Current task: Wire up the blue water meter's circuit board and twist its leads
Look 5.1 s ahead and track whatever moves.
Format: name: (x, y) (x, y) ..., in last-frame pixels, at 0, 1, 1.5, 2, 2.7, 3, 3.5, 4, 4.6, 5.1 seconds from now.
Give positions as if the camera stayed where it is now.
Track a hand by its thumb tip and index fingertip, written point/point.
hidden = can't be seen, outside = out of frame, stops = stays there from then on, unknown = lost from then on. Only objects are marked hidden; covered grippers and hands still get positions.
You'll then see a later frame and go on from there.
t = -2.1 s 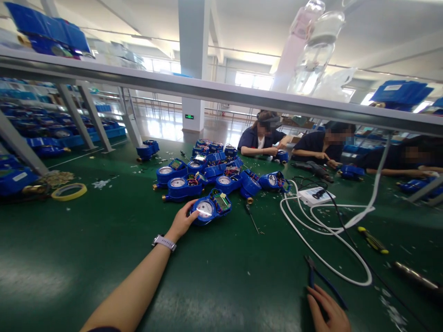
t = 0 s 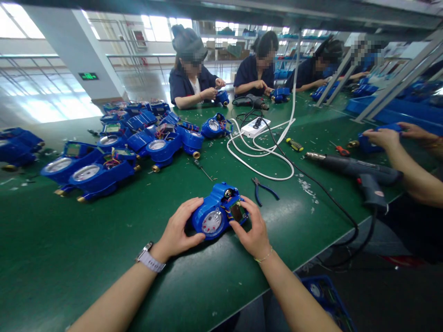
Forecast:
blue water meter: (219, 212) (219, 212) (218, 213) (219, 219) (219, 215) (217, 212) (214, 214) (212, 215) stops
left hand: (205, 234)/(203, 201) (206, 230)/(203, 201) (204, 231)/(203, 201) (203, 241)/(209, 209) (200, 227)/(207, 207) (207, 230)/(211, 216) (223, 238)/(218, 215) (217, 235)/(213, 219) (213, 233)/(206, 223) (209, 241)/(206, 220)
right hand: (233, 220)/(241, 202) (234, 221)/(246, 202) (234, 229)/(246, 205) (236, 241)/(246, 215) (242, 238)/(241, 224) (241, 237)/(239, 224) (237, 245)/(232, 229) (238, 243)/(241, 221) (237, 221)/(230, 209) (236, 222)/(232, 211)

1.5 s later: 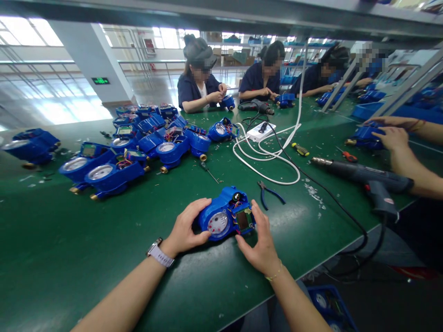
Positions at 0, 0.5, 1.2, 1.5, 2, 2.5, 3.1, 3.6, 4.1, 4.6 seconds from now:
blue water meter: (225, 215) (226, 220) (225, 216) (224, 214) (221, 215) (218, 216) stops
left hand: (212, 232)/(211, 202) (210, 242)/(217, 210) (207, 228)/(215, 208) (214, 232)/(218, 218) (230, 240)/(226, 216) (223, 237)/(220, 220) (220, 234)/(213, 225) (216, 242)/(213, 221) (213, 241)/(218, 220) (211, 242)/(215, 221)
right hand: (240, 231)/(253, 207) (242, 243)/(254, 218) (248, 240)/(247, 227) (247, 239)/(245, 227) (244, 247)/(238, 231) (244, 245)/(248, 224) (243, 223)/(237, 212) (242, 224)/(238, 213) (244, 224)/(238, 214) (241, 227)/(242, 211)

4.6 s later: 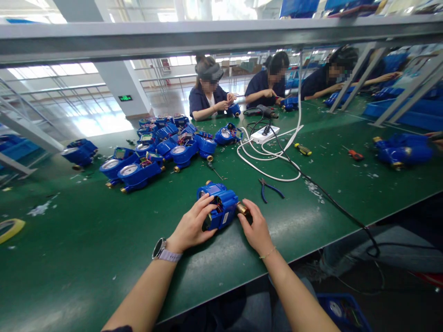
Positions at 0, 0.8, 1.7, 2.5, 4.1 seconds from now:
left hand: (214, 226)/(217, 208) (223, 226)/(220, 210) (205, 209)/(194, 193) (217, 220)/(217, 206) (208, 212)/(207, 200)
right hand: (240, 215)/(241, 201) (231, 223)/(240, 200) (238, 219)/(238, 208) (250, 212)/(252, 199) (247, 223)/(245, 224)

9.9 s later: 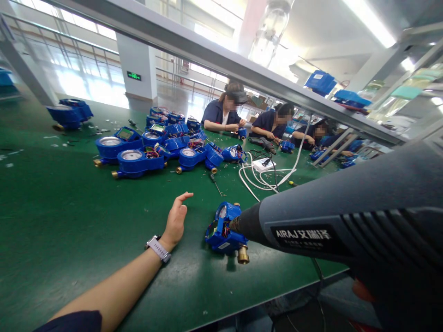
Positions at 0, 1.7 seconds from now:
left hand: (183, 204)/(191, 195) (221, 246)/(217, 226)

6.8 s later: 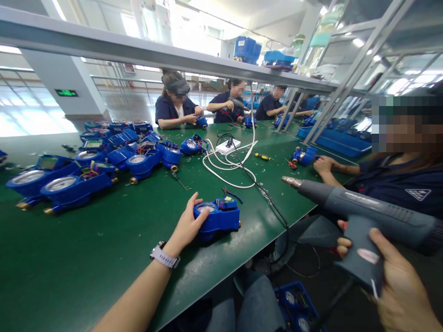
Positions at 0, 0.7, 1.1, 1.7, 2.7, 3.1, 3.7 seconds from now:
blue water meter: (217, 219) (202, 232) (201, 235) (201, 237) (204, 238) (202, 238) (200, 240)
gray heat gun: (363, 217) (276, 182) stops
left hand: (207, 209)/(198, 194) (196, 243)/(182, 205) (195, 252)/(182, 209) (198, 259)/(187, 211) (196, 260)/(187, 213) (195, 261)/(187, 215) (194, 267)/(190, 220)

